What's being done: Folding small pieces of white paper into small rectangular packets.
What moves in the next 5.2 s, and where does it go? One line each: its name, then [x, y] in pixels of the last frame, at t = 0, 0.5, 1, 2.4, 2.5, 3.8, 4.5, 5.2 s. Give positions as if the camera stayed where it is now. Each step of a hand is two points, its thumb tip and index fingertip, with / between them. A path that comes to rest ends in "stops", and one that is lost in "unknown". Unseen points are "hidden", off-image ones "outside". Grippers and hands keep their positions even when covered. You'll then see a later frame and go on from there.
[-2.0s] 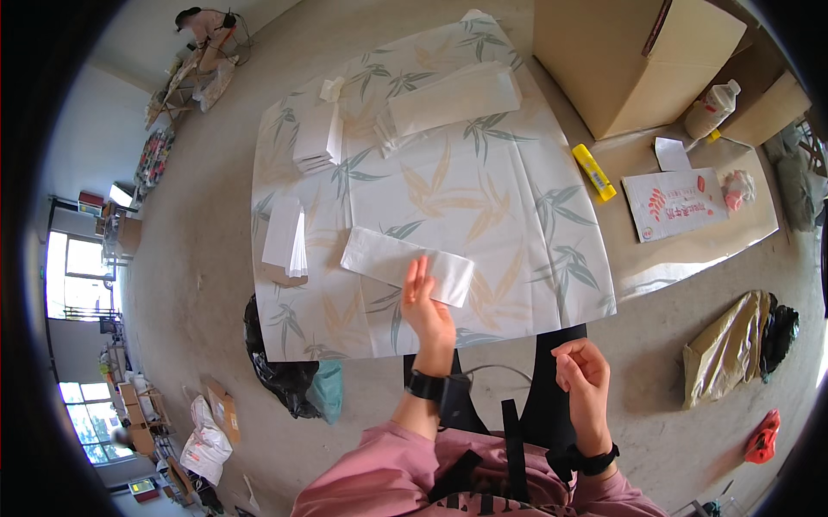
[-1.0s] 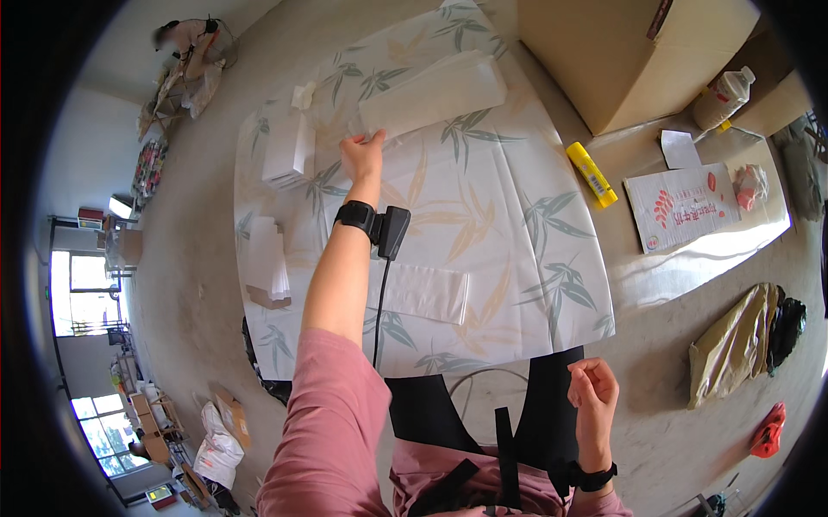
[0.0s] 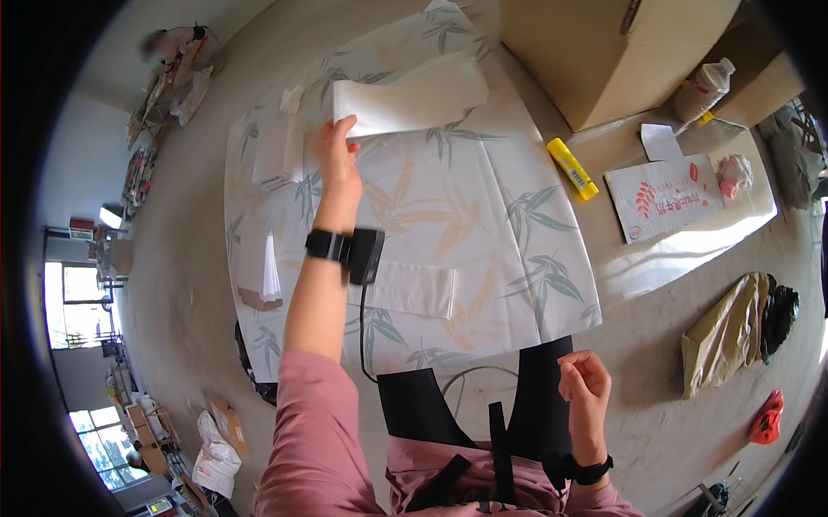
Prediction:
bundle of thin white paper sheets: [404, 102] outside outside outside [496, 505] [493, 498] [485, 496] [485, 501]
left hand: [351, 120]/[348, 120] [285, 404]/[284, 362] [459, 479]/[452, 453] [477, 490]/[482, 471] [481, 494]/[489, 476] outside/[487, 480] [468, 499]/[470, 480] [451, 499]/[465, 479]
right hand: [567, 363]/[564, 364] outside outside [520, 494]/[529, 475] [524, 498]/[540, 481] [517, 499]/[522, 500] [518, 513]/[533, 496] [522, 510]/[518, 510]

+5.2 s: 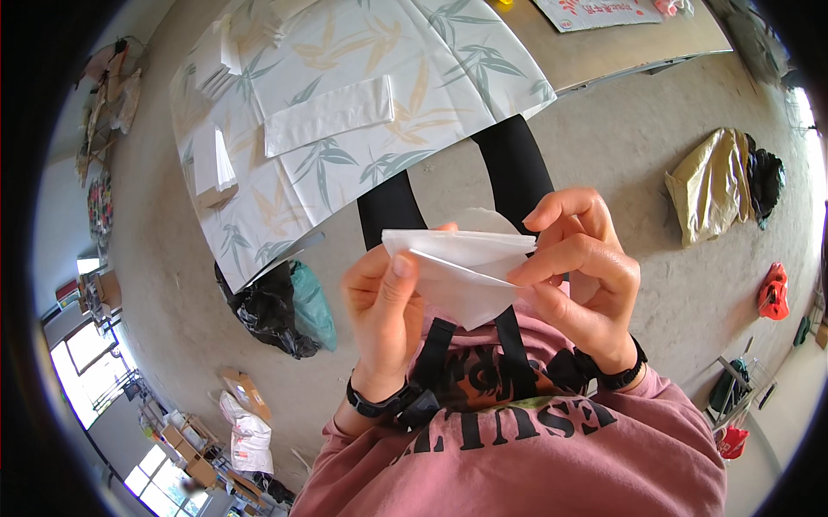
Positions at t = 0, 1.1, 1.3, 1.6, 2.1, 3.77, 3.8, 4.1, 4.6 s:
bundle of thin white paper sheets: [462, 262] [468, 251] [467, 251] [463, 257] [465, 256] [449, 212] [446, 210] [274, 51] outside
thin white paper sheet: hidden hidden hidden hidden hidden hidden hidden [519, 165] [543, 149]
left hand: [410, 267]/[427, 241] [441, 267]/[433, 227] [441, 270]/[434, 230] [385, 245]/[428, 224] [433, 260]/[436, 230] [418, 205]/[420, 177] [414, 200]/[416, 173] [225, 60]/[240, 54] outside
right hand: [528, 284]/[518, 273] [527, 292]/[537, 257] [524, 287]/[524, 265] [532, 287]/[524, 277] [529, 279]/[532, 254] [481, 210]/[490, 208] [484, 210]/[496, 208] [572, 173]/[577, 170] [575, 156]/[583, 161]

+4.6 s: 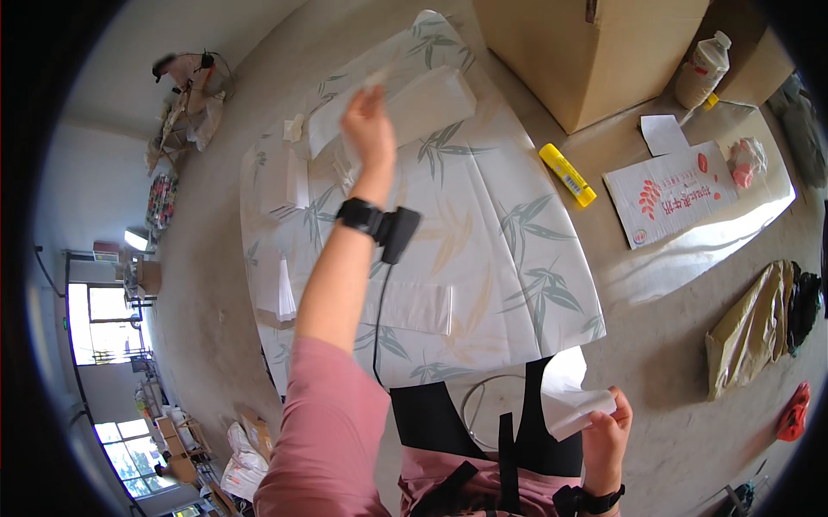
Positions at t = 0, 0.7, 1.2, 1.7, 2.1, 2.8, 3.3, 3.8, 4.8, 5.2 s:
stack of white paper strips: [406, 306] [406, 306] [406, 306] [406, 306] [406, 306] [391, 297] [396, 298] [396, 286] [417, 266] [409, 325]
bundle of thin white paper sheets: [352, 103] [436, 64] [414, 132] [411, 106] [405, 116] [403, 124] stops
thin white paper sheet: [571, 398] [574, 390] [570, 391] [572, 390] [565, 392] [443, 425] [432, 391] [317, 372] [414, 300] [397, 300]
left hand: [378, 86]/[382, 96] [417, 52]/[423, 49] [356, 127]/[363, 121] [352, 107]/[359, 99] [347, 136]/[350, 136] [339, 286]/[323, 277] [358, 296]/[351, 295] [347, 330]/[350, 323] [373, 280]/[360, 272] [348, 303]/[342, 294]
right hand: [594, 413]/[601, 412] [595, 407]/[598, 405] [592, 409]/[595, 407] [594, 408]/[596, 397] [585, 407]/[590, 404] [470, 440]/[481, 427] [450, 423]/[462, 388] [342, 370]/[337, 338] [462, 291]/[469, 260] [460, 286]/[468, 254]

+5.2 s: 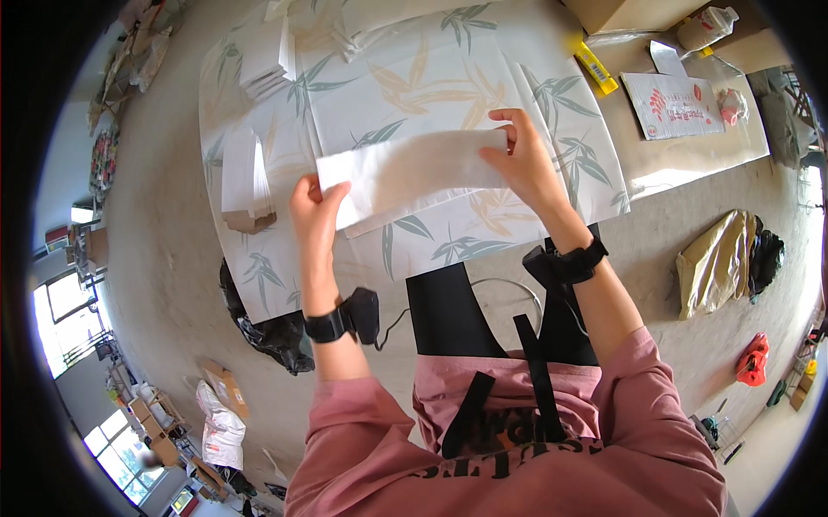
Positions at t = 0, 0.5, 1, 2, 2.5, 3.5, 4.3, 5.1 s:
stack of white paper strips: [420, 204] [416, 182] [413, 178] [452, 183] stops
pink and white cloth: [731, 107] [731, 107] [731, 107] [730, 106] [668, 220] [573, 302] [596, 273] [671, 207]
left hand: [347, 182]/[335, 174] [346, 208]/[321, 199] [361, 202]/[343, 192] [487, 265]/[487, 237] [632, 266]/[612, 231] [515, 289]/[526, 273] [588, 313]/[604, 255] [532, 269]/[526, 253]
right hand: [488, 153]/[495, 122] [499, 158]/[506, 129] [483, 167]/[495, 145] [714, 112]/[724, 105] [716, 255]/[693, 221] [636, 308]/[641, 262] [617, 314]/[636, 274] [693, 226]/[691, 209]

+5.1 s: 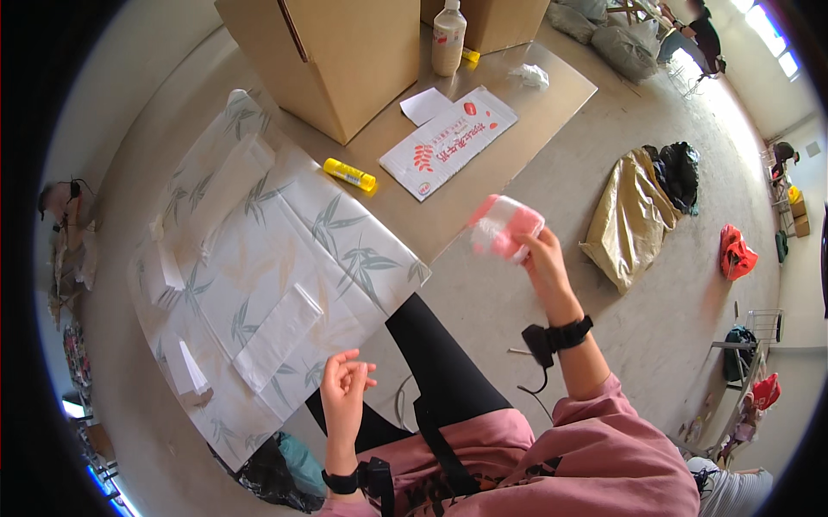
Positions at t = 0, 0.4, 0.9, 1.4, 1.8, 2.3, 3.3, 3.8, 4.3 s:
stack of white paper strips: [278, 337] [278, 337] [278, 337] [278, 337] [299, 307] [307, 311] [344, 375] [317, 466] [336, 464]
pink and white cloth: [505, 229] [515, 65] [505, 67] [505, 67] [505, 67] [505, 67] [505, 67] [505, 67] hidden
left hand: [362, 365]/[357, 354] [353, 367]/[349, 357] [347, 327]/[339, 310] [295, 257]/[284, 249] [291, 313]/[269, 289] [309, 317]/[290, 300] [293, 349]/[284, 358] [325, 440]/[322, 432] [353, 454]/[360, 441]
right hand: [519, 235]/[514, 219] [536, 76]/[538, 81] [480, 324]/[479, 311] [446, 359]/[443, 353] [406, 376]/[403, 369] [414, 382]/[411, 376] [401, 396]/[393, 384] [373, 455]/[368, 411] [372, 444]/[374, 439]

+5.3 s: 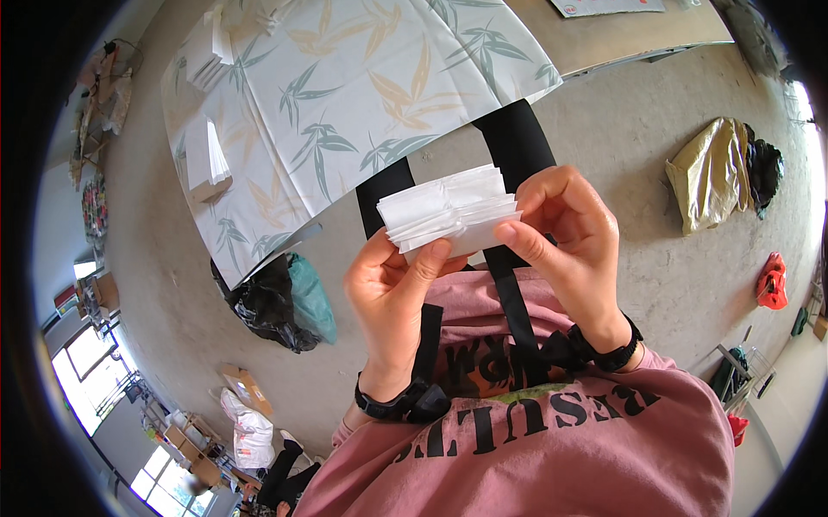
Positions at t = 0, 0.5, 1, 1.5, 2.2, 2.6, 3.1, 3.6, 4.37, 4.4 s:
stack of white paper strips: [449, 213] [446, 207] [450, 220] [454, 219] [455, 218] [456, 216] [458, 222] [462, 227] [472, 225] [473, 225]
left hand: [439, 238]/[434, 214] [393, 231]/[430, 210] [426, 235]/[425, 211] [368, 233]/[418, 212] [440, 240]/[426, 207] [444, 246]/[427, 206] [325, 241]/[427, 208] [379, 227]/[428, 208] [461, 249]/[445, 212] [462, 249]/[446, 212]
right hand: [498, 230]/[525, 208] [511, 233]/[527, 223] [518, 247]/[538, 210] [515, 241]/[530, 227] [519, 251]/[544, 218] [516, 235]/[533, 226] [522, 256]/[536, 244] [547, 258]/[547, 245] [525, 251]/[549, 219] [526, 253]/[549, 222]

